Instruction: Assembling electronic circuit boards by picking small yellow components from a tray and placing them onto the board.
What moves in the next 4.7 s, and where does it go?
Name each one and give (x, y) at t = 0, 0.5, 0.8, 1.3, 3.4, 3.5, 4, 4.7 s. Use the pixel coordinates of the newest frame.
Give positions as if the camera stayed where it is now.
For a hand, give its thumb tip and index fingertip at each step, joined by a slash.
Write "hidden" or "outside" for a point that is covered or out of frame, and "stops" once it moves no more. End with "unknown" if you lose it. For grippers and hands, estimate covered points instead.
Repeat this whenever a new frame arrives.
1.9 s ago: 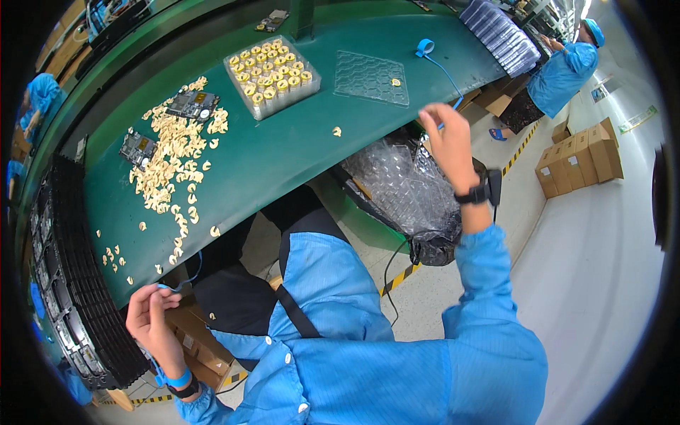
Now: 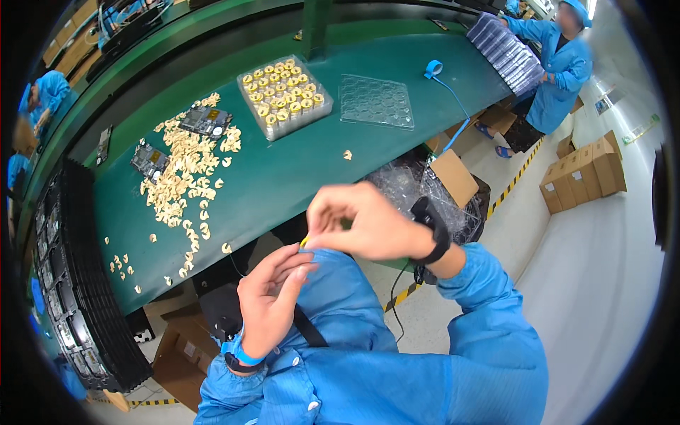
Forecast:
clear plastic blister tray: (376, 101) (375, 101) (410, 134) (437, 206) hidden hidden hidden hidden
yellow ring component: (305, 242) (290, 272) (271, 275) (254, 283) (176, 138) (167, 143) (171, 144) (173, 146)
left hand: (299, 270)/(299, 251) (284, 275)/(288, 274) (266, 277)/(269, 275) (249, 285)/(251, 273) (167, 145)/(174, 137) (159, 148)/(170, 142) (162, 151)/(163, 143) (161, 150)/(168, 148)
right hand: (313, 247)/(320, 235) (396, 157)/(402, 127) (451, 167)/(452, 154) (456, 205)/(457, 195) (174, 144)/(174, 141) (174, 145)/(174, 143) (169, 147)/(165, 138) (176, 146)/(171, 136)

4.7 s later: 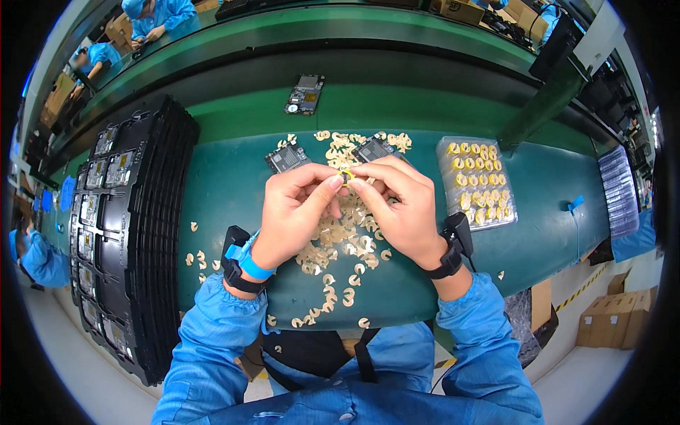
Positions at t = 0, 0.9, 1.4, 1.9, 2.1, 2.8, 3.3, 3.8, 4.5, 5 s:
yellow ring component: (345, 176) (341, 68) (339, 41) (374, 60) (379, 73) (318, 166) (316, 167) (313, 166) (301, 167) (303, 166)
black circuit board: (305, 95) (316, 86) (314, 78) (328, 114) (331, 121) (347, 130) (340, 134) (336, 136) (324, 142) (325, 139)
left hand: (339, 183)/(346, 183) (293, 151)/(294, 144) (298, 144)/(296, 143) (306, 144)/(322, 142) (306, 150)/(320, 146) (315, 157)/(331, 148) (320, 160)/(330, 148) (316, 158)/(325, 142) (302, 154)/(314, 142) (307, 154)/(315, 140)
right hand: (360, 188)/(359, 174) (308, 98)/(332, 70) (318, 78)/(350, 48) (344, 127)/(390, 71) (356, 123)/(393, 82) (338, 163)/(343, 165) (337, 164)/(345, 166) (337, 164)/(340, 160) (338, 162)/(323, 153) (338, 171)/(327, 156)

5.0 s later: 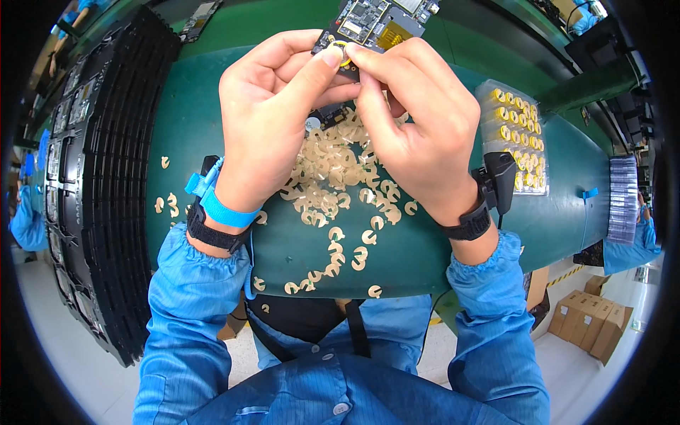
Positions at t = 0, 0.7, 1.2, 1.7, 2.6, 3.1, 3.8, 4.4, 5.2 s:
yellow ring component: (340, 53) (344, 57) (339, 51) (312, 47) outside outside outside hidden hidden
black circuit board: (376, 24) (380, 27) (381, 22) (343, 12) outside stops
yellow ring component: hidden hidden hidden hidden hidden (527, 121) (347, 61) (355, 75) (360, 71)
left hand: (331, 54)/(343, 40) (331, 58)/(341, 44) (330, 56)/(338, 41) (323, 57)/(322, 46) (338, 75)/(349, 72) (350, 82)/(358, 78) (343, 67)/(350, 73) (352, 75)/(358, 78) (357, 77)/(367, 73)
right hand: (371, 86)/(362, 61) (375, 78)/(361, 55) (369, 84)/(364, 57) (365, 42)/(362, 55) (522, 169)/(520, 159) (529, 136)/(529, 130) (369, 73)/(365, 69) (366, 94)/(374, 92) (374, 89)/(378, 89)

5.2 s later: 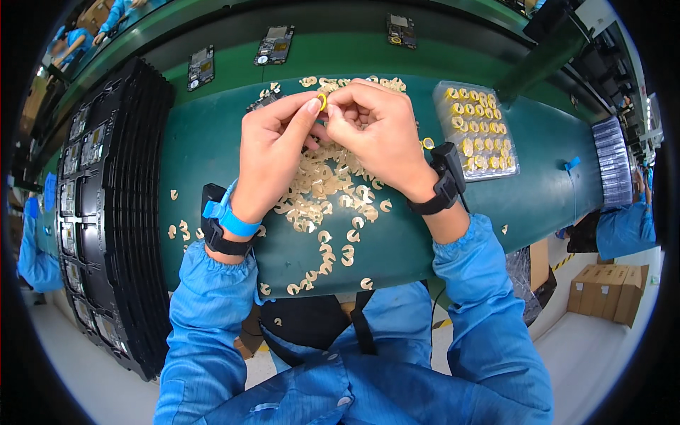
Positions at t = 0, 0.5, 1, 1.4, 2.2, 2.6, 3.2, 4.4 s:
black circuit board: (274, 46) (274, 46) (274, 46) (274, 46) (274, 46) (274, 46) (334, 36) (323, 64)
yellow ring component: (321, 102) (316, 102) (324, 101) (302, 93) (316, 106) (320, 99) (351, 11) (308, 97)
left hand: (318, 107)/(328, 102) (321, 107)/(331, 104) (316, 108)/(322, 98) (294, 95)/(310, 95) (306, 99)/(318, 102) (313, 108)/(319, 98) (309, 105)/(314, 95) (294, 96)/(314, 89)
right hand: (333, 114)/(337, 114) (328, 120)/(331, 116) (332, 119)/(334, 115) (332, 122)/(335, 118) (335, 115)/(331, 102) (330, 112)/(327, 98) (331, 49)/(357, 15) (318, 97)/(321, 98)

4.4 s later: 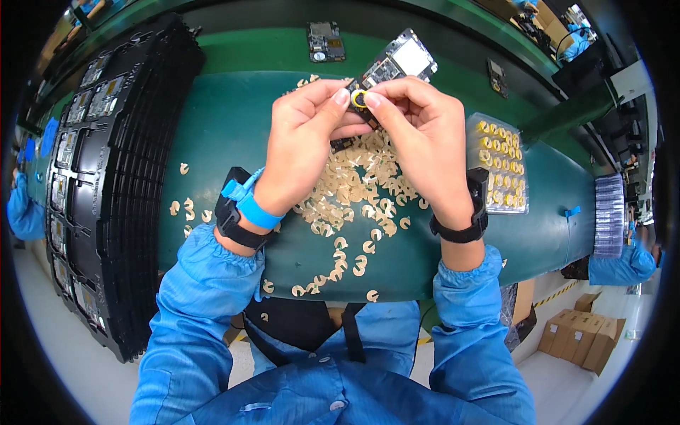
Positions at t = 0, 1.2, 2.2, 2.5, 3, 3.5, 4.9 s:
black circuit board: (393, 71) (389, 69) (384, 64) (381, 65) (381, 67) (382, 65) (365, 58)
yellow ring component: (360, 99) (360, 87) (354, 77) (353, 77) (351, 80) (351, 79) (341, 83)
left hand: (345, 93)/(365, 91) (356, 94)/(368, 89) (345, 86)/(359, 75) (344, 85)/(359, 76) (344, 85)/(355, 80) (343, 85)/(356, 78) (336, 83)/(342, 76)
right hand: (372, 101)/(373, 103) (374, 103)/(379, 105) (374, 102)/(375, 91) (374, 105)/(373, 95) (373, 112)/(372, 101) (374, 113)/(373, 102) (369, 79)/(395, 62)

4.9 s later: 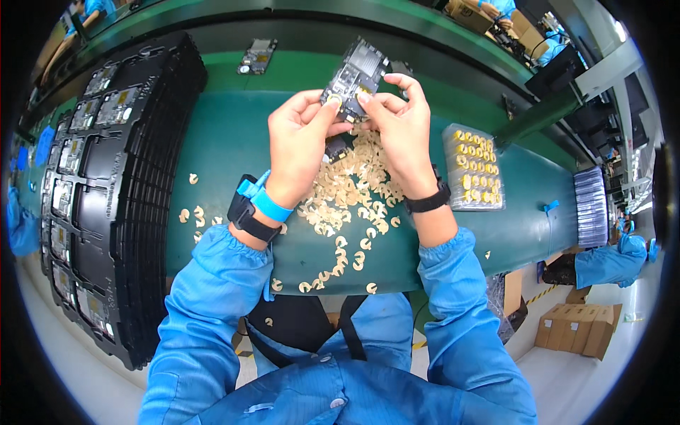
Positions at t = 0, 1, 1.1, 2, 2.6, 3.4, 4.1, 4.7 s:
black circuit board: (356, 79) (387, 69) stops
yellow ring component: (334, 101) (390, 84) stops
black circuit board: (402, 70) (430, 77) (405, 86) (389, 58) (385, 92) (387, 109) (385, 104) (387, 95)
yellow ring component: hidden (435, 174) (435, 174) (439, 174) (390, 107) (371, 124) stops
left hand: (336, 102)/(339, 96) (354, 127)/(360, 127) (361, 126)/(364, 125) (362, 71)/(364, 65) (356, 106)/(364, 103) (365, 131)/(365, 128) (364, 128)/(367, 120) (361, 128)/(359, 120)
right hand: (362, 99)/(384, 83) (428, 80)/(439, 74) (403, 92)/(411, 80) (446, 173)/(446, 173) (393, 111)/(390, 110) (381, 137)/(382, 131) stops

